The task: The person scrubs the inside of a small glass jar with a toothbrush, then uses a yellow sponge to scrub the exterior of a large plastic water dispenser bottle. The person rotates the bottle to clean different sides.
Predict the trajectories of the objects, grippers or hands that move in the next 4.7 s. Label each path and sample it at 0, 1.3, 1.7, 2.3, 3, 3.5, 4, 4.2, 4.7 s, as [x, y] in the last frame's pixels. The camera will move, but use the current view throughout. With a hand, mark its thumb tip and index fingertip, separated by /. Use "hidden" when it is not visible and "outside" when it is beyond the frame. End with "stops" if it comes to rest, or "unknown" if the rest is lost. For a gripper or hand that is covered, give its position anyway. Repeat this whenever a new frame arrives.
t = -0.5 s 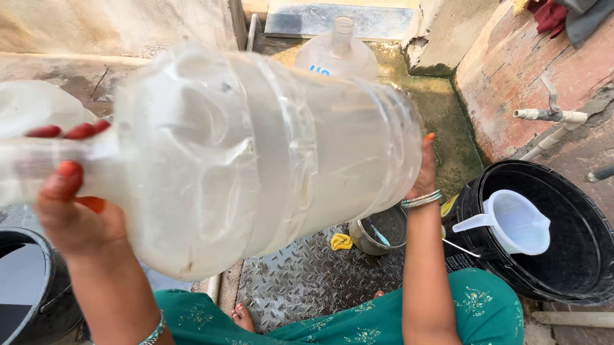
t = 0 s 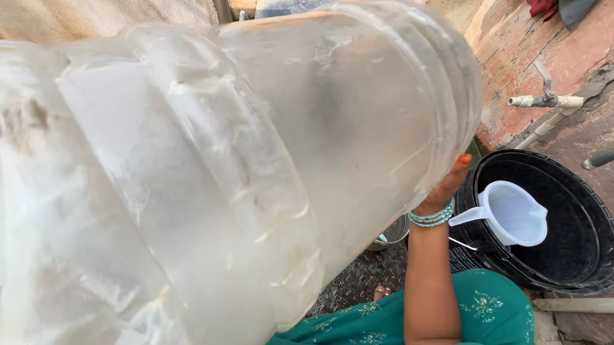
large clear plastic water dispenser bottle: [240, 168] [257, 160] [235, 175] [247, 170] [250, 159] [314, 119] [333, 141] [323, 198] [347, 152]
left hand: [85, 207]/[58, 177] [56, 186]/[53, 153] [141, 170]/[130, 154] [116, 183]/[105, 159] [126, 188]/[103, 176] [135, 148]/[161, 148] [187, 152]/[201, 166] [212, 182]/[211, 202] [122, 170]/[128, 152]
right hand: [451, 166]/[419, 129] [437, 142]/[402, 131] [390, 170]/[375, 153] [441, 185]/[414, 151] [433, 174]/[419, 139] [472, 93]/[470, 94] [459, 150]/[468, 120] [411, 162]/[414, 175] [497, 181]/[479, 143]

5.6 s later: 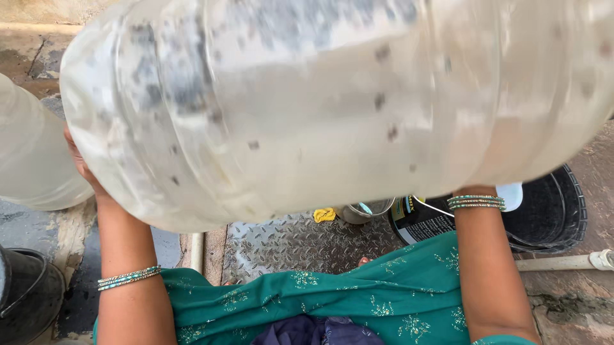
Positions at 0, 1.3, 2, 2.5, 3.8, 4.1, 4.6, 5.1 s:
large clear plastic water dispenser bottle: [326, 105] [309, 115] [343, 109] [298, 171] [293, 87] [341, 101] [306, 179] [329, 119]
left hand: [85, 127]/[94, 120] [133, 119]/[160, 140] [99, 118]/[104, 126] [161, 129]/[158, 150] [118, 129]/[111, 116] [126, 128]/[136, 113] [178, 149]/[181, 165] outside/[77, 159]
right hand: [496, 132]/[481, 90] [469, 110]/[439, 97] [500, 132]/[480, 93] [404, 129]/[399, 132] [462, 125]/[459, 85] [498, 129]/[486, 92] [398, 139]/[403, 153] [508, 129]/[480, 94]

